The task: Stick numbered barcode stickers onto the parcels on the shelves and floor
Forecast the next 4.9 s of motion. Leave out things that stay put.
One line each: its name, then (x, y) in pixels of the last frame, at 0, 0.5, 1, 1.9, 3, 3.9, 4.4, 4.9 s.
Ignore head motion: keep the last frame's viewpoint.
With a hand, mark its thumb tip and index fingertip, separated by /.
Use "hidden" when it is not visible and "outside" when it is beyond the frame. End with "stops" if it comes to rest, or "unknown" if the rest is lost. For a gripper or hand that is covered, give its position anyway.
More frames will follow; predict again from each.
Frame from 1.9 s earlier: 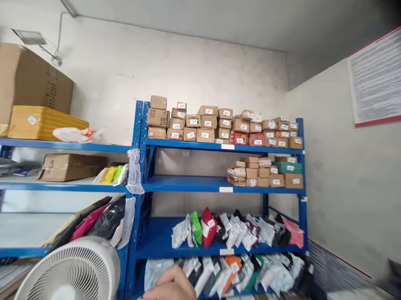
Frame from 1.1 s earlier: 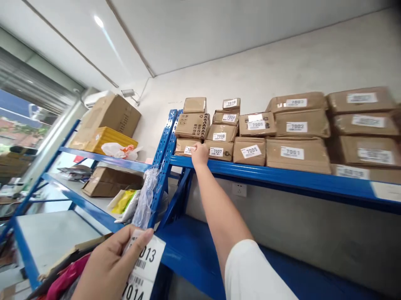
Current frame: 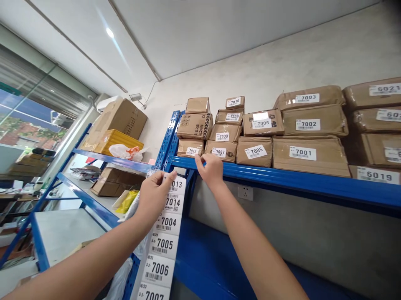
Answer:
strip of numbered barcode stickers: (163, 242) (167, 227) (173, 218) (150, 213) (164, 224) (179, 227) (183, 225) (175, 234)
barcode sticker 7013: (177, 184) (179, 172) (179, 152) (197, 130) stops
barcode sticker 7014: (172, 203) (178, 186) (179, 164) (157, 160) (176, 181) (200, 105) (194, 106) (192, 111)
barcode sticker 7006: (158, 270) (162, 244) (175, 217) (152, 214) (162, 232) hidden hidden hidden
barcode sticker 7007: (154, 294) (157, 267) (172, 241) (147, 236) (154, 252) hidden hidden hidden
barcode sticker 7008: hidden hidden (169, 268) (141, 257) hidden hidden hidden hidden
left hand: (178, 172)/(171, 185) (180, 169)/(177, 178) (183, 171)/(177, 178) (159, 174)/(158, 190) (178, 176)/(174, 191) (176, 227)/(178, 230) (181, 221)/(179, 228) (176, 221)/(177, 227)
right hand: (191, 156)/(190, 162) (181, 169)/(186, 170) (185, 146)/(183, 147) (165, 153)/(165, 156) (177, 183)/(182, 180) (207, 107)/(204, 103) (203, 100)/(197, 97) (185, 168)/(183, 164)

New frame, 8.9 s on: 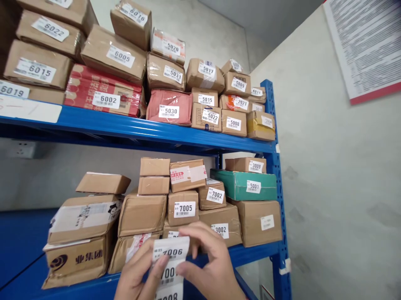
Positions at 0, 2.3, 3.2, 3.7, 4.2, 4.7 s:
strip of numbered barcode stickers: (169, 271) outside outside outside outside outside
barcode sticker 7006: (171, 251) (182, 175) stops
barcode sticker 7007: (169, 273) (119, 294) (127, 260) stops
barcode sticker 7008: hidden outside outside (119, 294) (139, 217) (137, 218)
left hand: (171, 254)/(175, 252) (126, 295)/outside outside (118, 294)/outside unknown
right hand: (184, 242)/(182, 231) (136, 272)/(130, 285) outside/(123, 292) (130, 288)/(136, 290) (148, 214)/(146, 215) (116, 262)/(118, 249)

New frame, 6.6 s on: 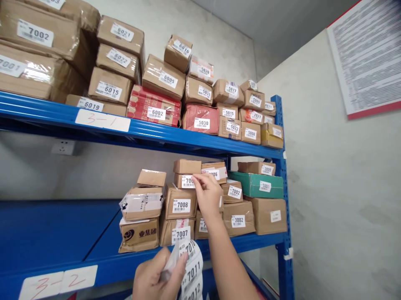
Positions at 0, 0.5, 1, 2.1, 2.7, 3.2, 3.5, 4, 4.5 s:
strip of numbered barcode stickers: (190, 271) (185, 268) (180, 266) (191, 238) (183, 243) (206, 255) (196, 261) (175, 274) (154, 287)
barcode sticker 7010: (188, 248) (184, 247) (180, 245) (190, 197) (184, 193) (189, 167) stops
barcode sticker 7011: (193, 271) (188, 272) (182, 273) (191, 213) (184, 213) (192, 227) (198, 239) (178, 248) (158, 258)
barcode sticker 7012: (194, 292) hidden hidden (191, 230) (184, 235) (208, 248) (198, 273) (176, 281) (154, 288)
barcode sticker 7013: hidden hidden hidden (191, 246) (183, 257) (211, 276) (198, 286) outside outside
barcode sticker 7011: hidden hidden hidden (191, 262) (183, 278) hidden hidden hidden hidden
right hand: (196, 178)/(192, 177) (194, 176)/(198, 172) (193, 178)/(194, 177) (179, 166)/(184, 165) (187, 193)/(188, 191) (195, 165)/(192, 163) (194, 166)/(194, 161) (194, 163)/(194, 154) (155, 268)/(156, 253)

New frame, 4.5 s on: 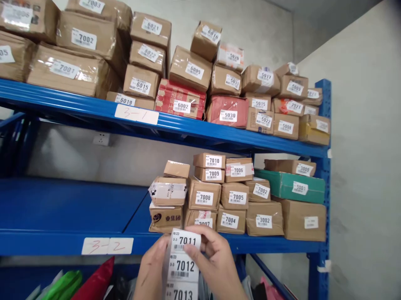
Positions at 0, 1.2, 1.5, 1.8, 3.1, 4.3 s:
strip of numbered barcode stickers: (184, 267) (154, 284) (147, 288) (149, 283) (156, 262) (147, 232)
barcode sticker 7011: (185, 242) (167, 222) stops
barcode sticker 7012: (184, 268) (155, 260) (149, 258) (152, 254) (172, 192) (171, 191)
barcode sticker 7013: (182, 293) (153, 287) (147, 286) (152, 276) (160, 234) (202, 197)
barcode sticker 7011: hidden hidden outside outside (157, 260) (158, 191)
right hand: (184, 250)/(183, 237) (175, 226)/(170, 224) (157, 262)/(155, 258) (162, 244)/(161, 245) (176, 191)/(179, 181) (214, 199)/(212, 196)

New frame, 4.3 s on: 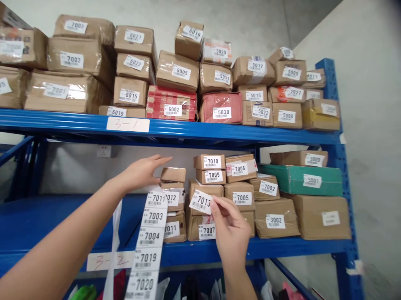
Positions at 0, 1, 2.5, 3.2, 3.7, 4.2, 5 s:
strip of numbered barcode stickers: (149, 243) (152, 242) (143, 252) outside outside hidden hidden
small flat cardboard box: (174, 175) (175, 185) (179, 175) (179, 175) hidden hidden hidden
barcode sticker 7013: (202, 202) (173, 208) (177, 175) (177, 175) hidden hidden hidden
barcode sticker 7011: (157, 199) (154, 233) (143, 240) outside outside hidden hidden
left hand: (158, 176)/(171, 159) (156, 203)/(168, 194) (152, 202)/(148, 187) outside outside unknown
right hand: (214, 203)/(212, 200) (182, 205)/(179, 203) (186, 213)/(187, 182) outside outside unknown

